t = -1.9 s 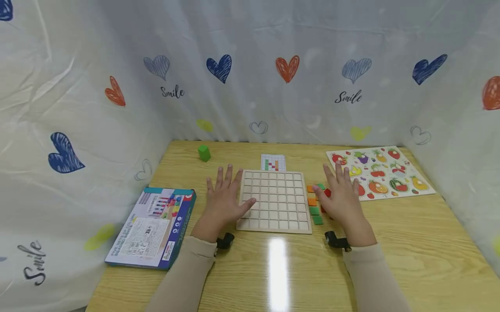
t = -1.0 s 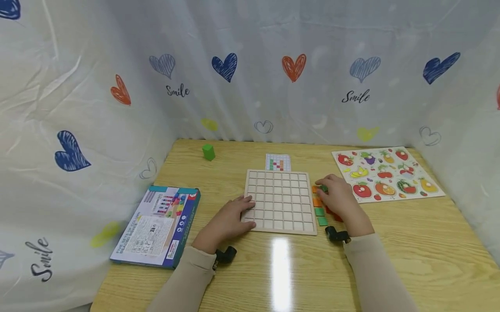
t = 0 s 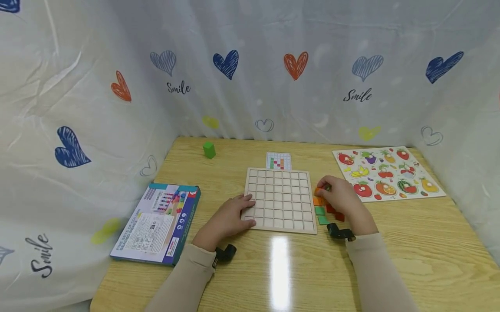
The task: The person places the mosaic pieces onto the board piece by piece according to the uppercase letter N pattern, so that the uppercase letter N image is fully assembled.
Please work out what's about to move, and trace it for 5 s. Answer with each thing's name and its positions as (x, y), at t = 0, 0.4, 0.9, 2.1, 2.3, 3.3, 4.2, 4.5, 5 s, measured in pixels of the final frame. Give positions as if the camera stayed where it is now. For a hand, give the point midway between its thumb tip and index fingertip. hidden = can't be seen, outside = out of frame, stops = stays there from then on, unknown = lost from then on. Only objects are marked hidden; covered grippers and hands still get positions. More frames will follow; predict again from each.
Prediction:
orange square tile: (318, 192) (301, 184) (287, 186) stops
orange square tile: hidden hidden hidden hidden hidden (325, 200) (286, 194) stops
right hand: (316, 189) (300, 182) (286, 183) (292, 181) (310, 178) (321, 201) (285, 192) stops

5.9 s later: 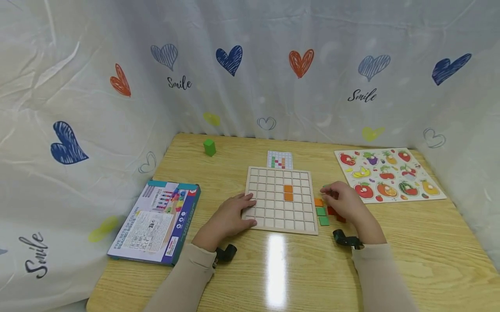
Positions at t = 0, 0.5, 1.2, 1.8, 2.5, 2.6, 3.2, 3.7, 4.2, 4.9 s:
orange square tile: (319, 202) (319, 201) (311, 193) (288, 205) stops
red square tile: (335, 193) (335, 193) (335, 193) (335, 193) (335, 193) (335, 193) (335, 193) (334, 192) (336, 192) (290, 210)
right hand: (319, 195) (317, 201) (311, 193) (289, 203) (288, 206) (288, 206) (338, 188) (332, 194) (336, 192) (291, 208)

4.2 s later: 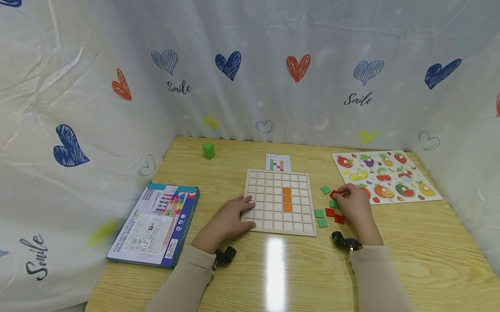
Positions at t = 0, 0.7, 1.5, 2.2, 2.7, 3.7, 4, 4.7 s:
red square tile: (334, 193) (288, 211) (287, 216) stops
red square tile: (339, 219) (339, 219) (339, 219) (339, 218) (339, 218) (325, 209) (285, 203) (278, 206)
right hand: (333, 194) (289, 209) (288, 215) (305, 206) (338, 218) (324, 208) (285, 202) (277, 205)

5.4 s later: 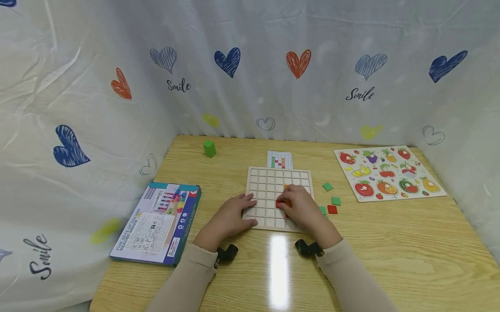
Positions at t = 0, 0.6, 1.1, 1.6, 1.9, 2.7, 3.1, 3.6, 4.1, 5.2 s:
red square tile: (332, 209) (332, 209) (331, 209) (335, 209) (324, 202) (271, 192) stops
green square tile: (327, 186) (327, 186) (327, 186) (327, 186) (327, 186) (327, 186) (327, 186) (327, 186) (327, 186) (307, 180)
right hand: (276, 205) (317, 190) (330, 209) (333, 210) (323, 200) (270, 191) (270, 194) (273, 194) (323, 180) (309, 180)

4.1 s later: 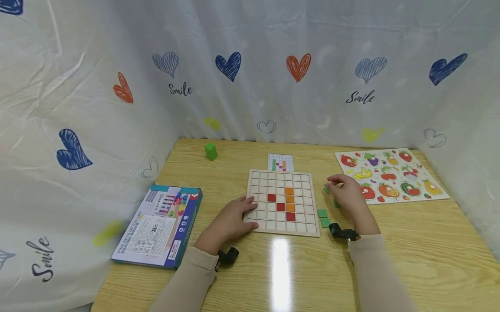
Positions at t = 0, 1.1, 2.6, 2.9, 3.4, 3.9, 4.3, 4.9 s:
green square tile: (327, 190) (308, 183) (262, 189) stops
green square tile: (337, 205) (337, 205) (337, 205) (337, 205) (337, 205) (336, 204) (337, 203) (328, 198)
right hand: (323, 182) (309, 183) (261, 189) (261, 189) (280, 177) (332, 196) (336, 203) (329, 197)

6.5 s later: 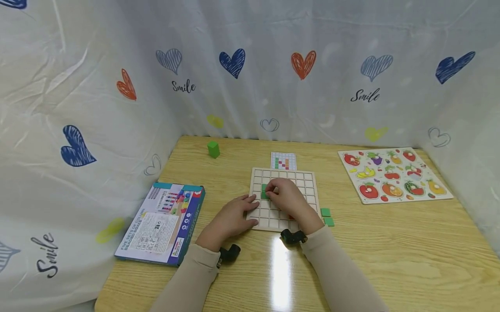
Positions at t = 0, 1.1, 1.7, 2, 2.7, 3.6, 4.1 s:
green square tile: (326, 211) hidden (325, 211) (325, 212) (328, 204) (264, 200) (263, 203)
right hand: (264, 194) (297, 188) (326, 210) (324, 211) (327, 204) (264, 199) (263, 203)

